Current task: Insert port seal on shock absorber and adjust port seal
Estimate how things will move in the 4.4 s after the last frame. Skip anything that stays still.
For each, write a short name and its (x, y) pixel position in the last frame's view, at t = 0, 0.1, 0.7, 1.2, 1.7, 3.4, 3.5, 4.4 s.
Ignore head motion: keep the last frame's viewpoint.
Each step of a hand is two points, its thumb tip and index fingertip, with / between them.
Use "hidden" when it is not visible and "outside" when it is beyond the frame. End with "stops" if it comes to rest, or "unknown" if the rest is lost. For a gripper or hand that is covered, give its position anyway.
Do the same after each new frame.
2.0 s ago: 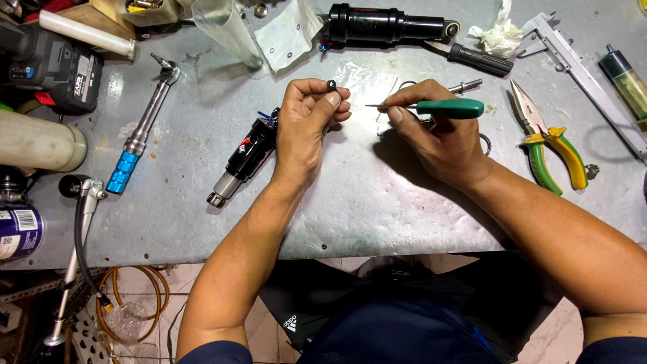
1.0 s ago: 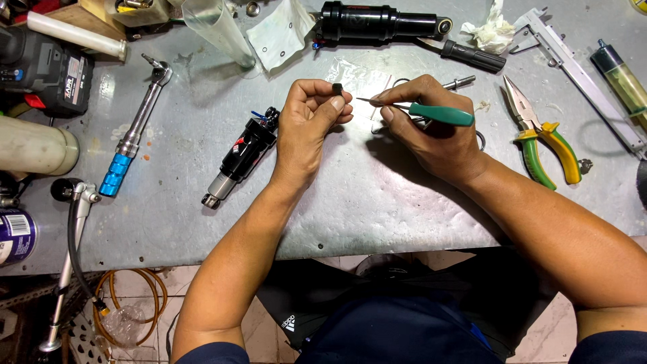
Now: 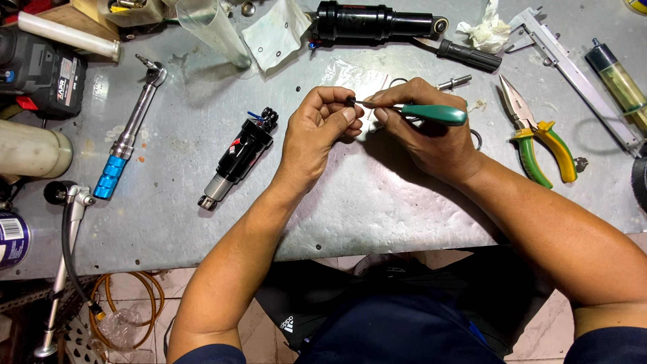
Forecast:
small black port plug: (350, 102) (350, 101) (346, 98) (352, 102) (341, 94) (334, 155) stops
green-handled straight pick: (420, 111) (419, 111) (426, 109) (419, 111) (457, 46) hidden hidden (421, 166)
left hand: (353, 110)/(350, 94) (353, 110)/(350, 94) (348, 108)/(344, 88) (354, 111)/(350, 94) (339, 105)/(336, 85) outside outside (350, 104)/(355, 88)
right hand: (376, 109)/(376, 104) (373, 107)/(374, 101) (381, 105)/(382, 97) (373, 108)/(373, 103) (421, 66)/(429, 76) unknown

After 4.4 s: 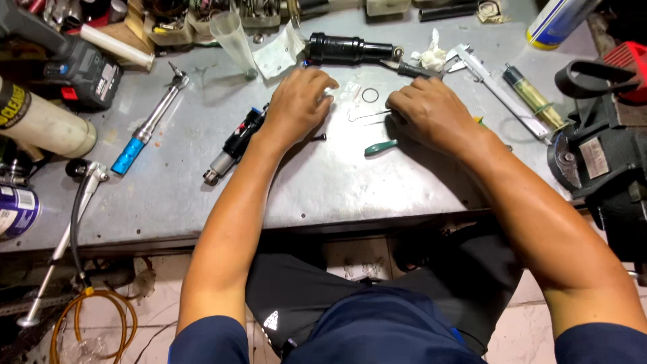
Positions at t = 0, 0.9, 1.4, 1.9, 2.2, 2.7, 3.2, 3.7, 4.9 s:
green-handled hook pick: (386, 112) (375, 72) (378, 62) (386, 72) (381, 64) (394, 63) (398, 62) (410, 57) (374, 62)
clear zip bag of O-rings: (344, 94) (353, 79) (346, 73) (354, 80) (355, 80) (348, 66) (345, 58) (357, 57) (326, 57)
left hand: (331, 100)/(335, 88) (343, 90)/(340, 88) (352, 81)/(347, 82) (356, 85)/(351, 87) (361, 86)/(356, 90) (367, 86)/(364, 82) unknown
right hand: (397, 113)/(397, 107) (372, 75)/(371, 67) (369, 70)/(368, 68) (371, 69)/(370, 70) (371, 71)/(371, 77) (372, 72)/(374, 76) (378, 62)/(379, 66) (386, 51)/(389, 54) (382, 64)/(376, 64)

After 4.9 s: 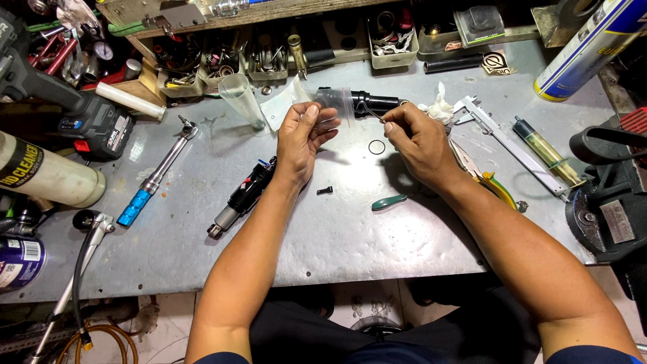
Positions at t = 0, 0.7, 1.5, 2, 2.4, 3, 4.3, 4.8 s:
green-handled hook pick: (382, 119) (380, 133) (374, 138) stops
clear zip bag of O-rings: (334, 105) (353, 113) (353, 117) (353, 116) (354, 117) (354, 117) (336, 131) (332, 134)
left hand: (312, 107)/(316, 107) (337, 129)/(340, 109) (338, 129)/(342, 102) (337, 128)/(340, 98) (339, 128)/(341, 98) (336, 128)/(338, 99) (326, 138)/(327, 120) (338, 127)/(348, 126)
right hand: (389, 121)/(384, 120) (381, 133)/(379, 129) (376, 138)/(376, 138) (379, 135)/(377, 135) (378, 136)/(375, 137) (380, 135)/(377, 138) stops

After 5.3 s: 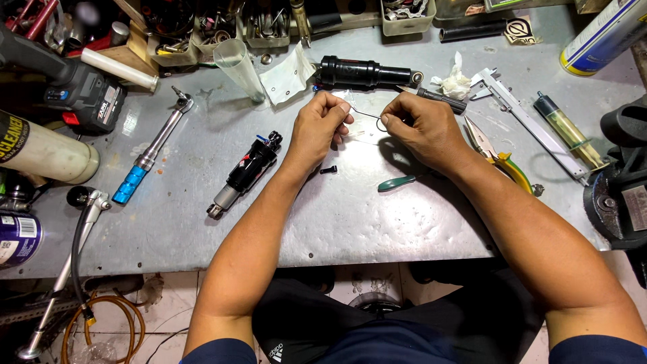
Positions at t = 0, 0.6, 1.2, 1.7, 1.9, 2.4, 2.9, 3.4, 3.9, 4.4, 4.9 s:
small black port plug: (329, 170) (329, 170) (329, 170) (329, 170) (329, 170) (334, 141) (340, 112) (341, 45) (343, 45) (359, 112) (371, 114)
green-handled hook pick: (384, 118) (388, 122) (396, 127) (396, 127) (396, 127) (396, 127) (396, 127) (396, 127) (396, 127) hidden hidden
tiny black O-ring seal: (350, 108) (358, 114) (368, 121) stops
left hand: (347, 105)/(348, 106) (344, 106)/(347, 107) (366, 118)/(367, 122) (365, 117)/(364, 125) (366, 117)/(364, 126) (344, 141)/(340, 143) (337, 123)/(333, 118) (338, 55)/(336, 49) (340, 56)/(335, 48) (359, 117)/(355, 108) (365, 120)/(365, 115)
right hand: (388, 116)/(386, 116) (386, 119)/(392, 115) (372, 121)/(371, 117) (372, 118)/(373, 118) (372, 119)/(372, 119) (377, 118)/(377, 119) (378, 115)/(378, 114) (376, 118)/(376, 115) (377, 118)/(377, 115) (377, 120)/(377, 117) (374, 124)/(375, 123)

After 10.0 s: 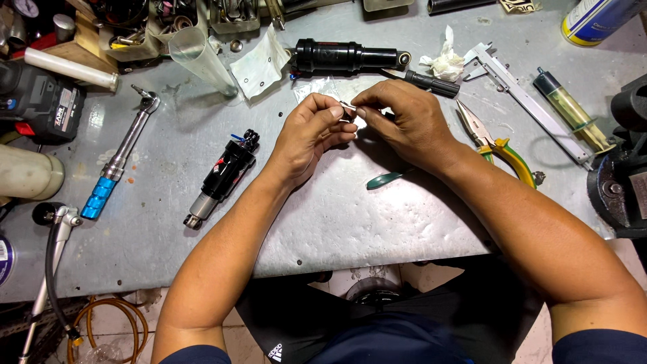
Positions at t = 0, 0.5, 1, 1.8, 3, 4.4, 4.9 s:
small black port plug: (347, 113) (309, 88) (316, 93) (336, 105) (346, 112) stops
green-handled straight pick: (387, 179) (380, 172) (372, 111) (402, 130) (392, 137) stops
tiny black O-ring seal: (352, 115) (315, 88) (321, 94) (341, 107) (351, 114) (346, 107) (347, 108)
left hand: (341, 108)/(340, 105) (299, 82)/(299, 81) (303, 84)/(305, 85) (323, 97)/(325, 97) (336, 105)/(334, 104) (342, 111)/(339, 101) (346, 115)/(342, 101)
right hand: (358, 108)/(356, 104) (389, 182)/(389, 167) (366, 122)/(371, 91) (368, 117)/(365, 111) (361, 124)/(358, 120) stops

